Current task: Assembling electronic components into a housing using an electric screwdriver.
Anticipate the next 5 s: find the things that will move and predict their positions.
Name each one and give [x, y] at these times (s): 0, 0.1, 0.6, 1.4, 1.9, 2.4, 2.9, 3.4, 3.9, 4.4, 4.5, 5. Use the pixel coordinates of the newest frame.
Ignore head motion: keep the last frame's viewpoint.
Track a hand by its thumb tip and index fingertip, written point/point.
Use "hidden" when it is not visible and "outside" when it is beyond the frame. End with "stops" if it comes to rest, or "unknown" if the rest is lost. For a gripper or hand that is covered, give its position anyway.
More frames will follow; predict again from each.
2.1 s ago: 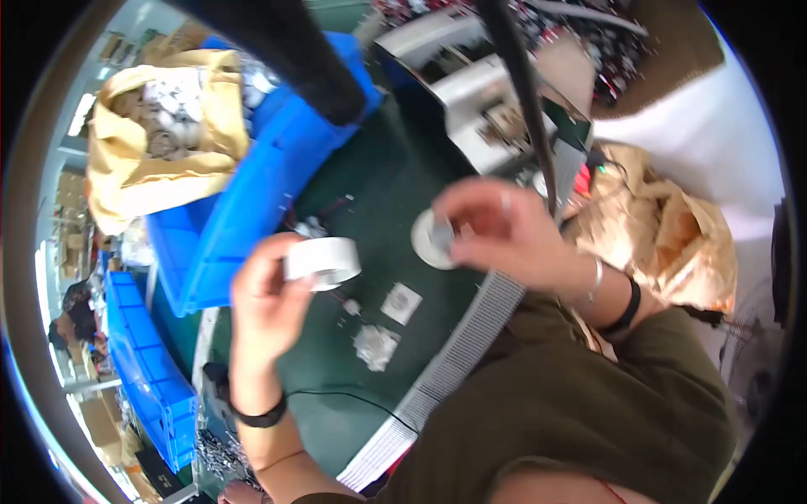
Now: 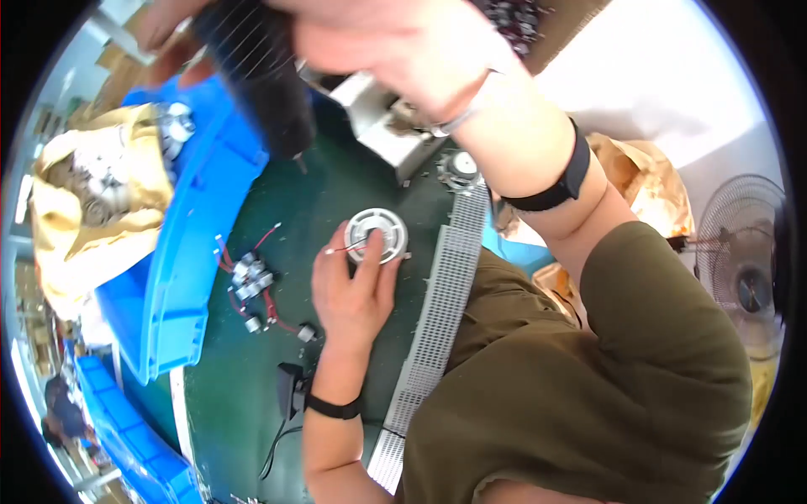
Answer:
black electric screwdriver: [256, 69] [390, 58] [449, 73] [446, 83] [440, 86] [455, 95] [388, 170] [394, 172] [398, 169] [395, 178] [396, 180] [413, 88]
round white plastic housing: [376, 237] [376, 237] [376, 237] [376, 237] [376, 237] [376, 237] [376, 237] [376, 237] [376, 237] [376, 237] [373, 235] [217, 335]
small grey motor with wires: [375, 237] [375, 237] [375, 237] [375, 237] [375, 237] [375, 237] [375, 237] [375, 237] [375, 237] [375, 237] [371, 233] [216, 339]
left hand: [388, 259]/[378, 232] [379, 265]/[370, 238] [380, 272]/[368, 243] [377, 274]/[368, 242] [379, 272]/[369, 241] [380, 265]/[368, 238] [380, 260]/[370, 235] [388, 261]/[372, 238] [390, 261]/[375, 238] [389, 262]/[375, 238] [396, 259]/[378, 235] [236, 335]/[195, 332]
right hand: [154, 2]/outside [332, 1]/outside [427, 26]/[434, 6] [433, 30]/[438, 17] [414, 35]/[421, 24] [448, 21]/[438, 2] [326, 170]/[338, 127] [326, 173]/[334, 144] [332, 167]/[337, 129] [319, 168]/[302, 104] [343, 198]/[305, 126] [341, 16]/outside

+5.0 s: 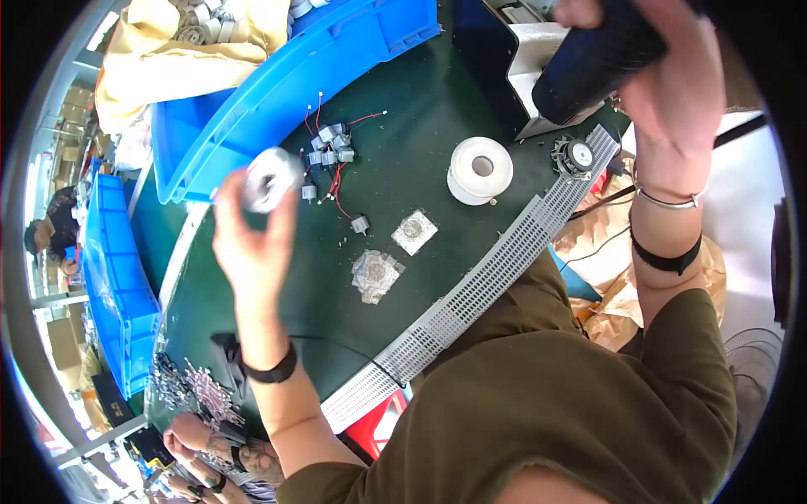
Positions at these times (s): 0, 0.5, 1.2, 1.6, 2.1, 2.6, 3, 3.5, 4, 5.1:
black electric screwdriver: [599, 59] [507, 22] outside outside outside outside outside outside outside [618, 56]
round white plastic housing: [271, 180] [193, 298] hidden hidden hidden hidden hidden hidden hidden hidden
round white plastic housing: hidden hidden hidden hidden [272, 118] [463, 161] [473, 165] [482, 163] [482, 158] [484, 164]
small grey motor with wires: [309, 192] [302, 190] [433, 167] [425, 184] [499, 162] [528, 138] [487, 147] [486, 156] stops
left hand: [288, 191]/[247, 169] [308, 188]/[292, 191] [202, 15]/[193, 13] [205, 6]/[186, 13] [258, 114]/[264, 95] [459, 172]/[426, 119] [469, 190]/[456, 134] [493, 189]/[475, 138] [498, 182]/[458, 127] [458, 197]/[463, 165]
right hand: outside outside [436, 184]/[419, 142] [423, 198]/[410, 165] [505, 178]/[498, 139] [531, 156]/[526, 119] [493, 165]/[489, 133] [500, 168]/[495, 154] [510, 174]/[491, 152] [631, 1]/[633, 4]

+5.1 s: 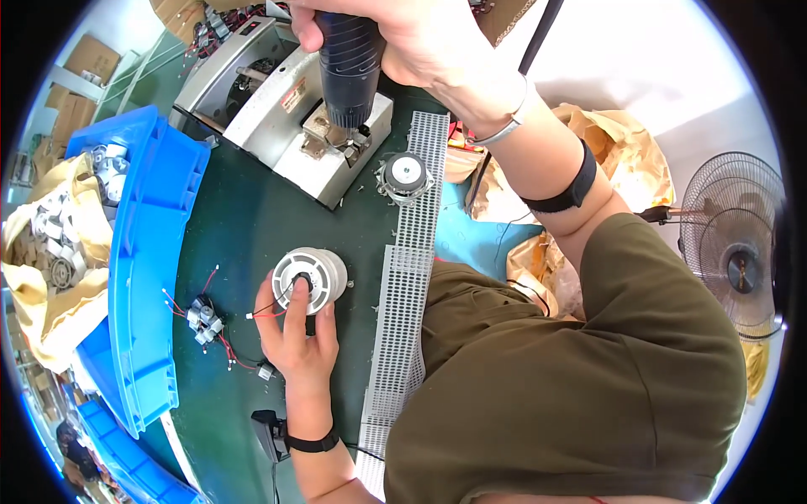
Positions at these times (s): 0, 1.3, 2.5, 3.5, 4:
black electric screwdriver: [349, 57] [270, 201] [267, 203] [318, 120] [197, 193]
round white plastic housing: [304, 281] [304, 281] [304, 281] [191, 434] outside
small grey motor with wires: [301, 280] [301, 280] [301, 280] [194, 407] hidden
left hand: [321, 300]/[300, 278] [325, 288]/[304, 273] [336, 283]/[312, 270] [209, 395]/[173, 405] [269, 359]/[253, 366]
right hand: outside [118, 304]/[103, 220] [128, 322]/[150, 270] [17, 266]/[47, 182] [107, 333]/[62, 164]

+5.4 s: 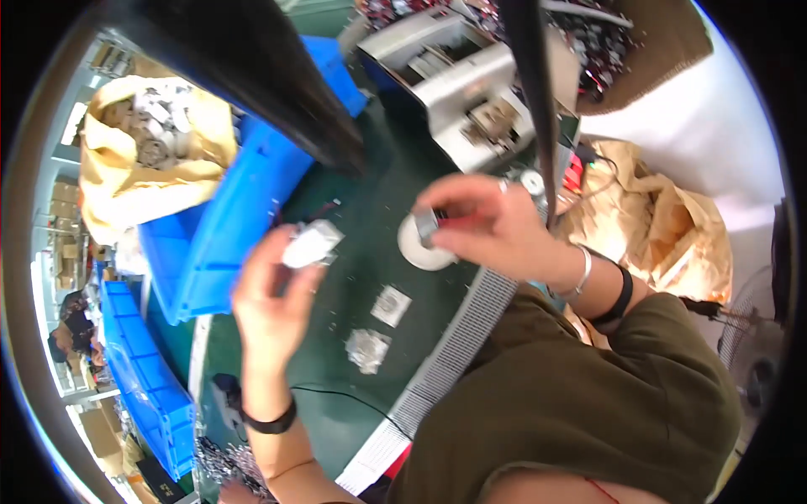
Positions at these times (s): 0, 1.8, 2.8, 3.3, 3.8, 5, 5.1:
black electric screwdriver: [252, 69] [515, 97] [469, 143] [436, 178] [439, 184] [427, 189] [429, 196]
round white plastic housing: [311, 244] [431, 236] [431, 236] [431, 236] [431, 236] [423, 247] [425, 249]
left hand: [312, 267]/[287, 233] [429, 260]/[420, 238] [422, 247]/[418, 226] [441, 263]/[429, 242] stops
right hand: [436, 243]/[422, 208] [496, 33]/[507, 32] unknown

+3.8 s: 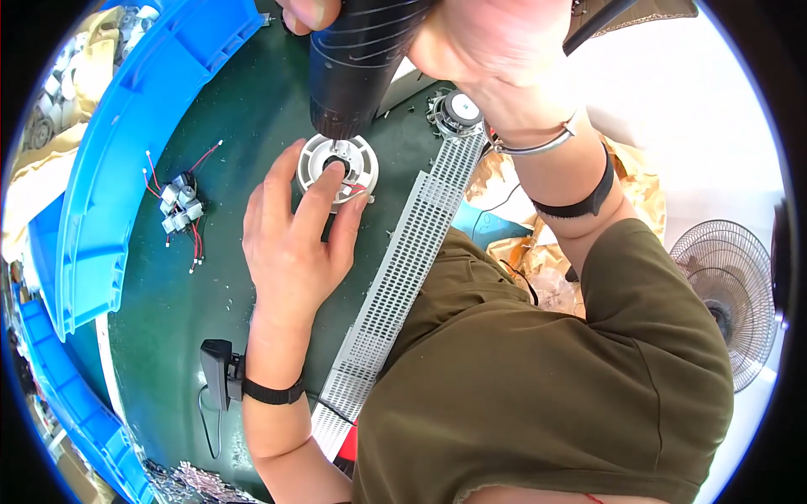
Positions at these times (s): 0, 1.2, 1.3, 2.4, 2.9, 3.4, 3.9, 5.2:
black electric screwdriver: [357, 57] [337, 63] [340, 68] hidden hidden hidden hidden hidden
round white plastic housing: [337, 168] [329, 169] [331, 172] [116, 444] [116, 444] hidden hidden hidden
tangled bunch of small wired motors: [180, 203] [180, 203] [180, 203] [200, 226] [197, 233] [195, 234] [222, 266] [222, 266]
left hand: [352, 198]/[336, 170] [357, 199]/[335, 170] [357, 197]/[335, 171] [161, 224]/[159, 224] [194, 252]/[179, 252] [171, 257]/[164, 248] [148, 250]/[127, 221] [62, 101]/[62, 94]

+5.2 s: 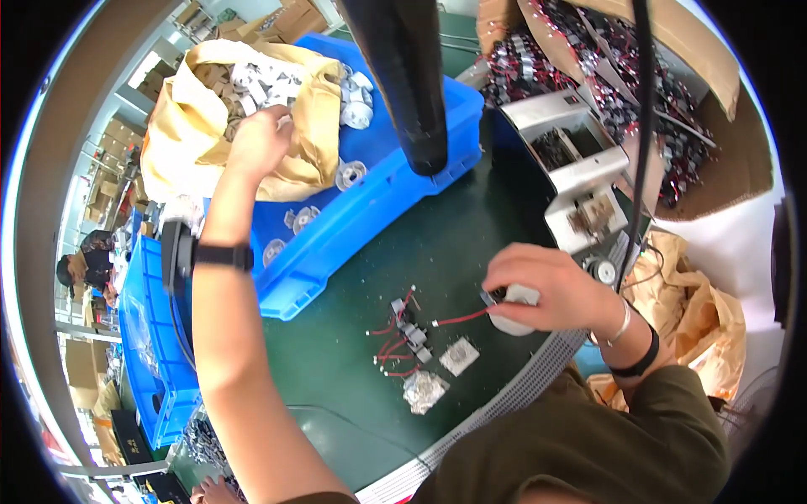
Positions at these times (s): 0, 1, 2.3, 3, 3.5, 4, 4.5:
round white plastic housing: hidden hidden hidden hidden [507, 310] [526, 305] [521, 299]
small grey motor with wires: [493, 296] [549, 228] [558, 223] [559, 223] [575, 242] [553, 268] [536, 287]
round white plastic housing: hidden hidden [319, 100] [391, 208] [427, 265] stops
left hand: [289, 123]/[286, 114] [285, 138]/[283, 128] [352, 136]/[294, 88] [454, 253]/[434, 208] [503, 273]/[511, 269] [530, 319]/[512, 267] [524, 318]/[501, 265]
right hand: [498, 312]/[495, 288] [563, 234]/[548, 212] [574, 229]/[563, 207] [575, 228]/[561, 206] [580, 251]/[577, 222] [550, 283]/[550, 253] [538, 298]/[536, 274]

